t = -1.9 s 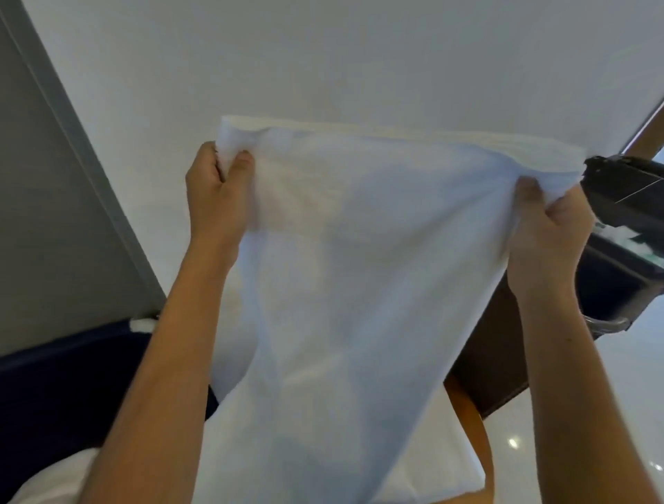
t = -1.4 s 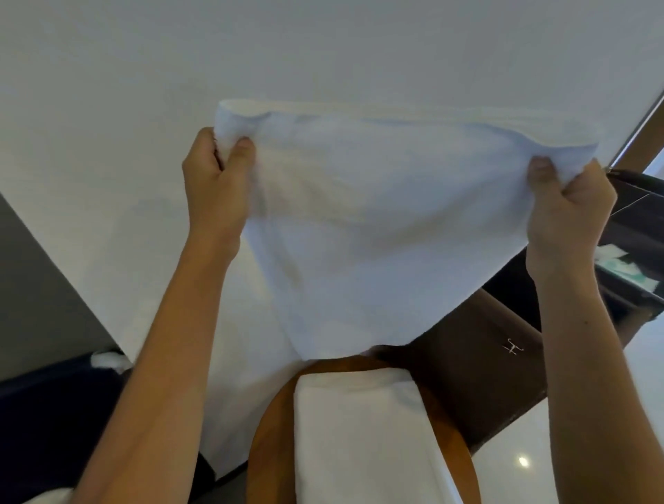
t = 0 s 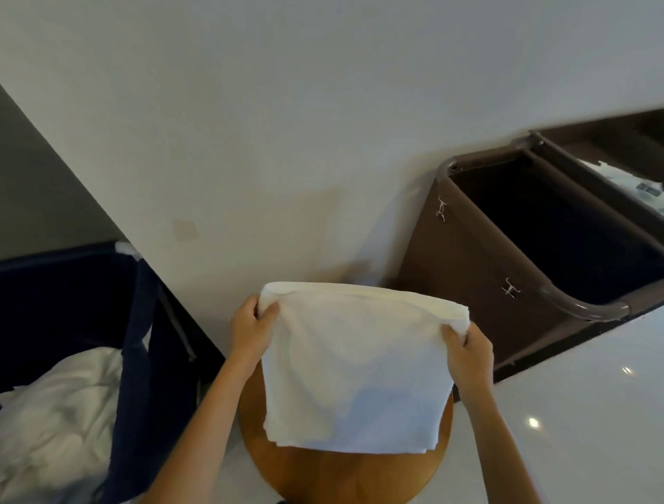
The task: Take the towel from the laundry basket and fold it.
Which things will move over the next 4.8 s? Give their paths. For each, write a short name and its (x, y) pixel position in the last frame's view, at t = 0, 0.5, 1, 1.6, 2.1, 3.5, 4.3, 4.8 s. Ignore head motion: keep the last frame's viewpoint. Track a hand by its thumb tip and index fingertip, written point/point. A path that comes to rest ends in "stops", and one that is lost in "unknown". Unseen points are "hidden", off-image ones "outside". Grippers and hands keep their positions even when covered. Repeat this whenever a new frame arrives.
folded white towel: (359, 366) (348, 355) (349, 360) (348, 362) (347, 368) (404, 409) outside outside
stack of folded white towels: hidden hidden hidden hidden (406, 322) (490, 372) outside outside
left hand: (274, 305)/(268, 317) (286, 319)/(287, 314) (304, 396)/(299, 379) (315, 374)/(282, 365) (312, 372)/(293, 371) (375, 379)/(352, 376) outside outside
right hand: (449, 322)/(444, 322) (416, 323)/(411, 321) (391, 411)/(389, 402) (380, 382)/(403, 369) (384, 375)/(404, 380) (440, 408)/(452, 406) outside outside

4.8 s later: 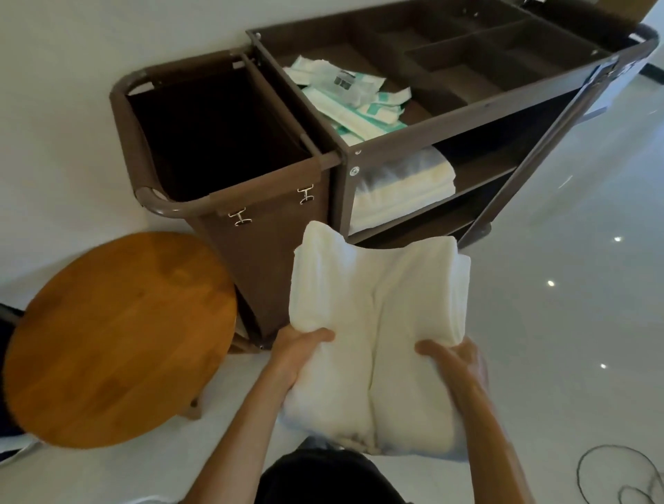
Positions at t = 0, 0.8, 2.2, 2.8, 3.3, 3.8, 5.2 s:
folded white towel: (376, 343) (494, 289) (487, 188) (474, 189) (475, 188) (457, 181) (450, 177)
stack of folded white towels: (461, 296) (594, 213) hidden hidden hidden hidden hidden
left hand: (334, 336)/(322, 329) (507, 277)/(484, 275) (510, 146)/(485, 153) (485, 161)/(461, 170) (511, 162)/(476, 177) (474, 138)/(440, 156) (476, 167)/(463, 137)
right hand: (416, 343)/(438, 348) (592, 258)/(583, 257) (543, 138)/(547, 135) (542, 152)/(549, 136) (540, 156)/(531, 157) (513, 137)/(523, 123) (497, 155)/(495, 134)

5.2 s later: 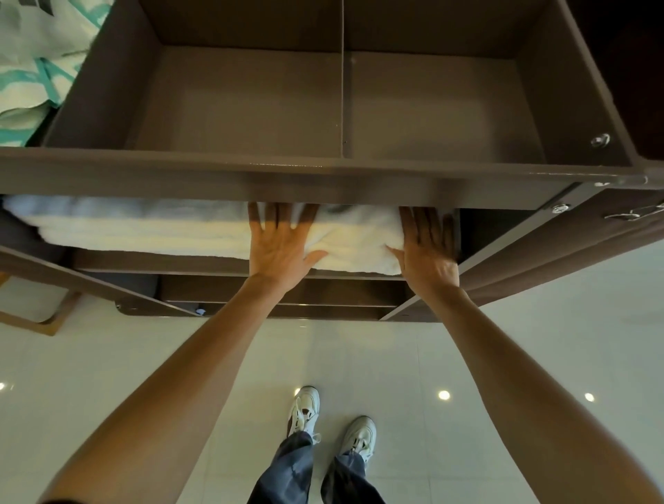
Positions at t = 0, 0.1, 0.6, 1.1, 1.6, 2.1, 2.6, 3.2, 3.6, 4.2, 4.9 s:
folded white towel: (355, 237) (358, 236) (360, 242) (366, 230) (366, 230) hidden hidden hidden hidden hidden hidden
left hand: (326, 251)/(314, 194) (329, 248)/(316, 194) (316, 264)/(312, 210) (260, 334)/(249, 308) (14, 482)/(25, 455) outside outside outside outside outside outside
right hand: (387, 248)/(409, 212) (391, 248)/(413, 208) (399, 273)/(414, 219) (310, 302)/(327, 269) (22, 427)/(54, 384) outside outside outside outside outside outside

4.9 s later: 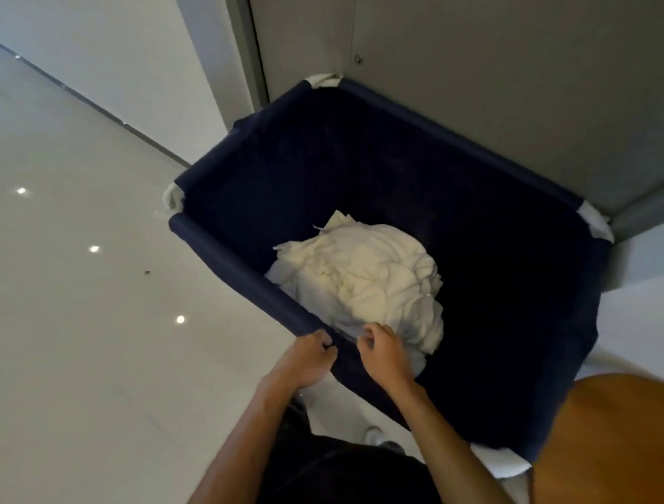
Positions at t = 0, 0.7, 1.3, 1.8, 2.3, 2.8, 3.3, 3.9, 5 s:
loose white towel: (394, 301) (394, 301) (394, 301) (398, 293) (389, 272) (367, 267) (367, 263) (393, 260) (385, 224)
left hand: (329, 345)/(328, 354) (353, 285)/(346, 292) (362, 280)/(357, 285) (350, 275)/(345, 280) (371, 241)/(363, 252) (367, 227)/(373, 234) (366, 179)/(374, 195) (409, 172)/(420, 179) (400, 123)/(427, 124)
right hand: (360, 337)/(362, 331) (383, 305)/(384, 307) (380, 279)/(380, 274) (373, 277)/(381, 276) (367, 250)/(357, 258) (356, 242)/(344, 251) (397, 244)/(398, 247) (424, 201)/(433, 206) (455, 174)/(459, 175)

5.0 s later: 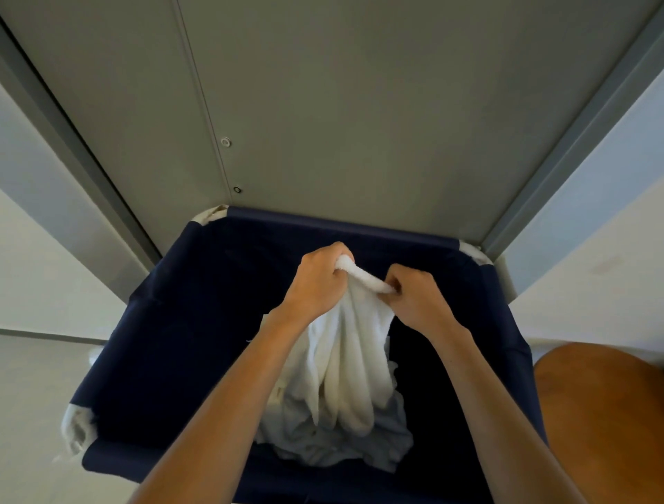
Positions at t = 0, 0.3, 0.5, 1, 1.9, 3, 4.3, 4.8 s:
loose white towel: (344, 348) (351, 352) (346, 357) (356, 335) (342, 335) (342, 335) (336, 323) (324, 324)
left hand: (329, 272)/(351, 267) (352, 266)/(353, 272) (345, 270)/(363, 268) (354, 250)/(344, 261) (350, 249)/(347, 252) (357, 256)/(362, 250) (322, 231)/(327, 227) (330, 234)/(332, 232)
right hand: (387, 290)/(393, 293) (384, 263)/(392, 279) (363, 290)/(374, 296) (403, 236)/(399, 238) (381, 267)/(384, 276) (372, 285)/(364, 283) (385, 315)/(392, 326) (354, 316)/(358, 298)

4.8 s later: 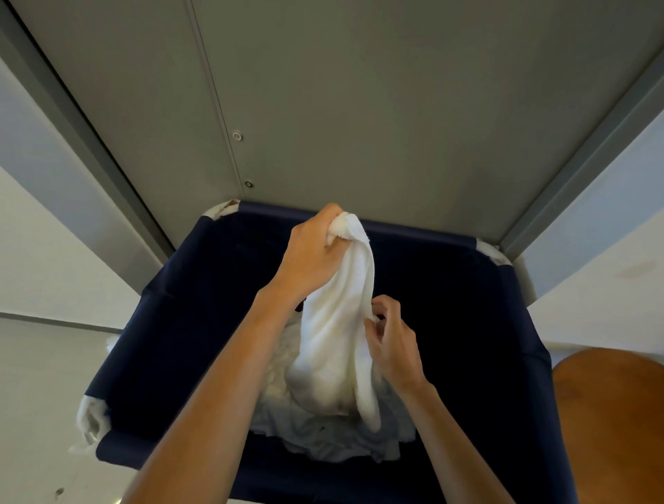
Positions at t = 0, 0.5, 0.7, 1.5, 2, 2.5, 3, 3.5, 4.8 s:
loose white towel: (335, 327) (317, 331) (315, 331) (342, 375) (326, 361) (342, 366) (340, 372) (343, 369) (355, 380)
left hand: (343, 236)/(346, 233) (333, 241)/(337, 235) (322, 240)/(325, 236) (351, 311)/(357, 312) (310, 295)/(320, 295) (346, 325)/(347, 319) (325, 320)/(336, 316) (320, 324)/(340, 328) (347, 325)/(353, 328)
right hand: (367, 319)/(371, 301) (332, 333)/(335, 312) (329, 354)/(331, 344) (363, 319)/(366, 318) (367, 352)/(369, 343) (357, 323)/(376, 330) (381, 343)/(390, 346) (394, 336)/(388, 330) (367, 338)/(377, 332)

